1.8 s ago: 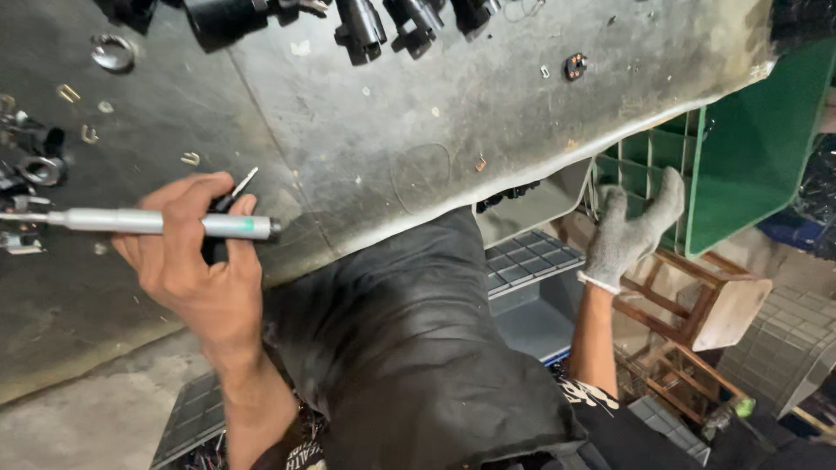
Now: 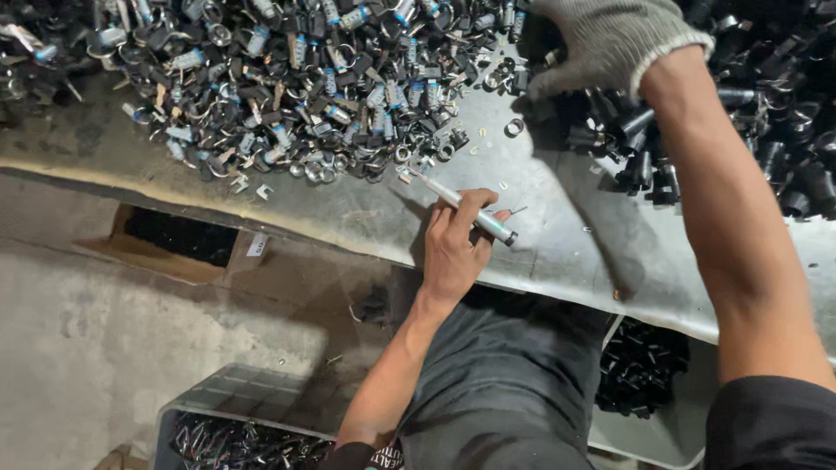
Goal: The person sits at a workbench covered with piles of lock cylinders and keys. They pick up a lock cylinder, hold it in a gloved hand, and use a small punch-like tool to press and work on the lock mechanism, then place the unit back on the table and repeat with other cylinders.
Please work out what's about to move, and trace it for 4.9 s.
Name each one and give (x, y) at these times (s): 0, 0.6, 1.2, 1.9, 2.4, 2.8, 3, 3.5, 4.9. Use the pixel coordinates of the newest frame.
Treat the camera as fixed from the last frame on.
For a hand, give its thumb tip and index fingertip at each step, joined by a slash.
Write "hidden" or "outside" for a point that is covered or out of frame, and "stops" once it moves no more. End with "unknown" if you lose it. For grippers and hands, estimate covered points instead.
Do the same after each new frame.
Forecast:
silver punch tool: (468, 209) (465, 212) (459, 209) (464, 220) (448, 221) (446, 236) (495, 269) (506, 263) (525, 278)
black lock housing: hidden hidden (544, 179) (675, 404) hidden hidden hidden hidden hidden
black lock housing: hidden hidden hidden (663, 274) (682, 270) (765, 301) (708, 307) (726, 399) hidden
left hand: (503, 220)/(493, 198) (505, 223)/(496, 201) (501, 217)/(490, 195) (511, 234)/(498, 217) (497, 225)/(474, 206) (489, 239)/(462, 214) (551, 293)/(524, 262) (553, 286)/(546, 264) (567, 297)/(555, 278)

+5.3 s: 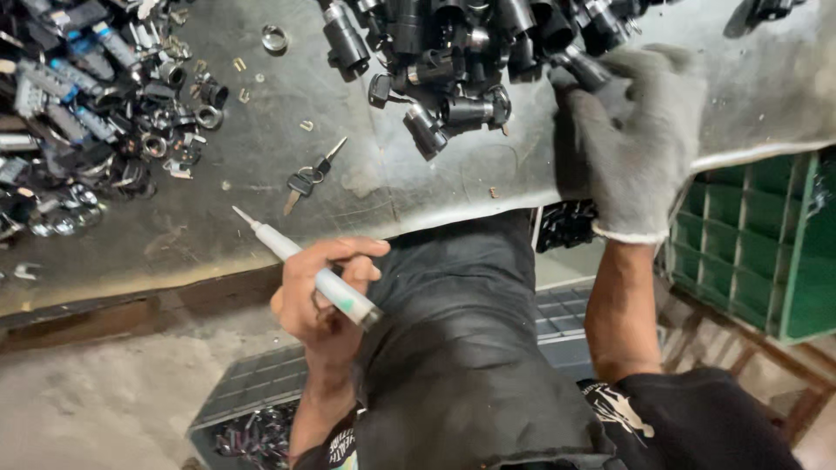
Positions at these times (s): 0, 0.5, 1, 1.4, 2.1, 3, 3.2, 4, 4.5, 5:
silver punch tool: (313, 269) (351, 266) (364, 248) (383, 287) (364, 269) (369, 322) (386, 307) (376, 304) (411, 238) (307, 190)
black lock cylinder with blue core: (587, 70) (619, 97) (651, 176) (468, 280) (450, 264) (454, 264) (454, 267) (461, 256) (508, 230) (517, 198)
black-headed keys: hidden hidden hidden hidden hidden hidden hidden hidden (472, 248) (384, 142)
left hand: (363, 251)/(344, 243) (427, 257)/(394, 251) (437, 243)/(408, 243) (439, 282)/(410, 269) (424, 265)/(393, 253) (408, 289)/(405, 278) (424, 270)/(418, 269) (425, 292)/(410, 269) (471, 262)/(452, 246) (375, 209)/(352, 158)
right hand: (595, 96)/(613, 66) (576, 120)/(625, 64) (627, 167)/(605, 130) (499, 247)/(486, 251) (462, 271)/(445, 230) (445, 277)/(428, 229) (442, 290)/(428, 236) (479, 263)/(443, 240) (546, 229)/(495, 187) (578, 201)/(528, 187)

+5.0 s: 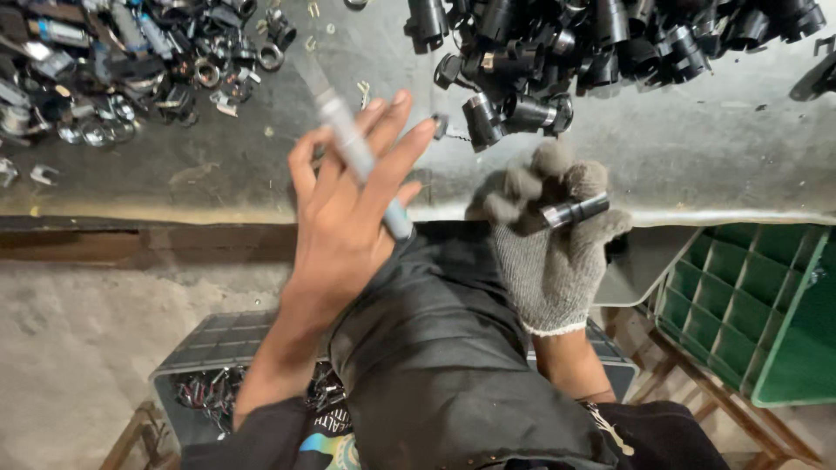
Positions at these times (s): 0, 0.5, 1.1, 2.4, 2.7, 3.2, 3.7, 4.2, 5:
silver punch tool: (359, 157) (436, 248) (445, 255) (466, 200) (469, 219) (476, 207) (492, 188) (495, 180) (426, 188)
black lock cylinder with blue core: (576, 211) (534, 213) (517, 221) (550, 180) (543, 188) (537, 182) (545, 158) (540, 143) (509, 160)
black-headed keys: (440, 127) (439, 97) stops
chrome lock cap ring: (551, 217) (539, 210) (513, 218) (548, 173) (539, 181) (533, 175) (544, 148) (537, 136) (423, 76)
left hand: (419, 192)/(414, 134) (429, 265)/(442, 215) (435, 277)/(467, 227) (470, 211)/(473, 165) (465, 240)/(482, 188) (475, 227)/(499, 176) (492, 201)/(507, 156) (493, 195)/(500, 153) (425, 201)/(421, 161)
right hand: (627, 228)/(579, 203) (515, 233)/(513, 192) (515, 224)/(502, 202) (542, 190)/(530, 161) (541, 194)/(528, 168) (528, 183)/(520, 167) (541, 148)/(533, 154) (545, 144)/(535, 134) (493, 152)/(493, 153)

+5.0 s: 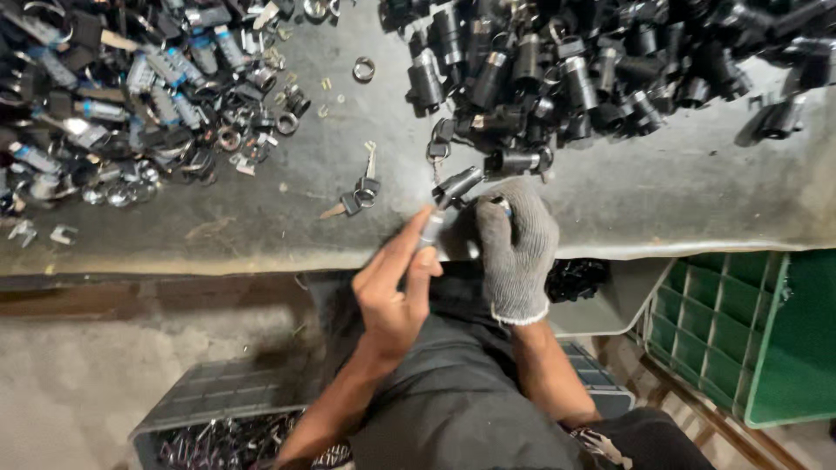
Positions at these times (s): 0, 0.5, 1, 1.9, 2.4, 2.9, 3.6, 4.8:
silver punch tool: (428, 235) (313, 241) (380, 265) (432, 280) (361, 253) (353, 346) (413, 358) (443, 367)
pair of black-headed keys on a ring: (361, 197) (361, 197) (418, 248) (405, 256) (438, 260) hidden hidden hidden
black lock cylinder with blue core: (502, 208) (489, 183) (482, 239) (473, 269) (503, 277) (498, 296) (475, 314) hidden
chrome lock cap ring: (427, 144) (346, 107) (346, 107) (346, 107) (346, 107) (346, 107) hidden hidden
left hand: (427, 247)/(423, 212) (337, 225)/(314, 215) (415, 252)/(400, 238) (428, 286)/(441, 266) (362, 264)/(345, 205) (324, 331)/(335, 299) (480, 334)/(454, 327) (483, 347)/(476, 322)
right hand: (487, 201)/(487, 202) (440, 206)/(466, 166) (472, 251)/(469, 220) (464, 287)/(464, 239) (474, 285)/(478, 263) (460, 308)/(464, 293) (469, 329)/(454, 285) (474, 337)/(467, 322)

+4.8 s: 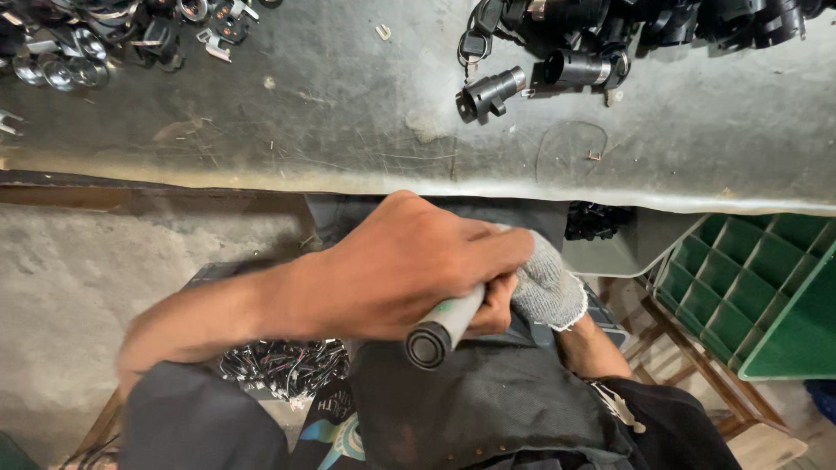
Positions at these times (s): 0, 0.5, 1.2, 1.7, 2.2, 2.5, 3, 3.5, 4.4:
silver punch tool: (453, 317) (439, 258) (300, 270) (389, 302) (399, 294) (443, 278) (259, 328) (352, 286) hidden
black lock cylinder with blue core: hidden hidden (501, 308) hidden hidden hidden (486, 297) (524, 218) (587, 167)
left hand: (503, 299)/(499, 271) (487, 293)/(449, 273) (270, 256)/(391, 250) (393, 312)/(437, 352) (424, 298)/(433, 333) (468, 263)/(457, 301) (203, 342)/(322, 381) (390, 282)/(369, 275) unknown
right hand: (486, 273)/(481, 256) (462, 293)/(463, 284) (476, 296)/(489, 304) (525, 305)/(482, 355) (527, 299)/(482, 334) (537, 272)/(490, 308) (472, 289)/(471, 290) (527, 192)/(490, 187) (618, 196)/(595, 119)

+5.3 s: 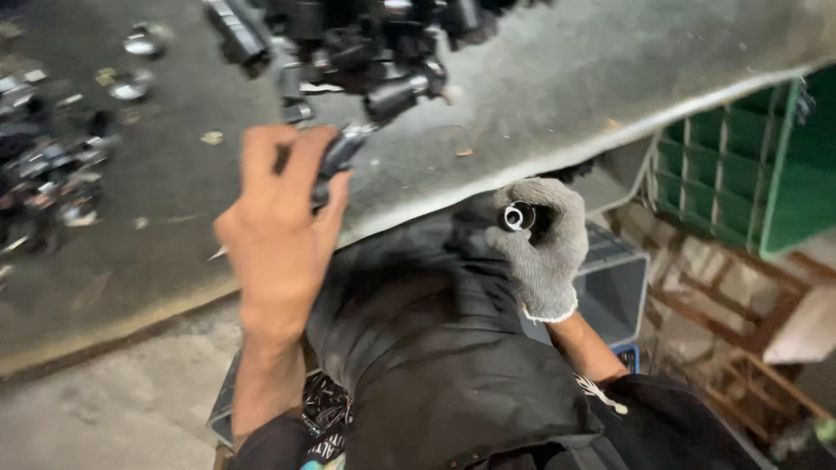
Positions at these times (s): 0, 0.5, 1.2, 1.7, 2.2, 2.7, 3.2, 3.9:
silver punch tool: (268, 225) (274, 223) (331, 286) (248, 178) (331, 266) (221, 327) (271, 309) (316, 302)
black lock cylinder with blue core: (519, 217) (578, 187) hidden hidden hidden hidden hidden hidden
black lock cylinder with blue core: (340, 154) (339, 154) (385, 266) (447, 198) (404, 207) (400, 250) (408, 248) (395, 254)
black lock cylinder with keys: (335, 46) (335, 46) (335, 46) (343, 54) (306, 84) stops
left hand: (351, 171)/(330, 127) (353, 170)/(329, 136) (396, 269)/(358, 239) (328, 111)/(284, 89) (406, 236)/(385, 206) (45, 375)/(166, 350) (123, 372)/(238, 342) (229, 360)/(297, 353)
right hand: (486, 228)/(525, 188) (556, 172)/(582, 149) (419, 263)/(420, 221) (464, 204)/(455, 153) (421, 214)/(417, 154) (387, 274)/(391, 263) (400, 260)/(385, 242) (386, 242)/(385, 249)

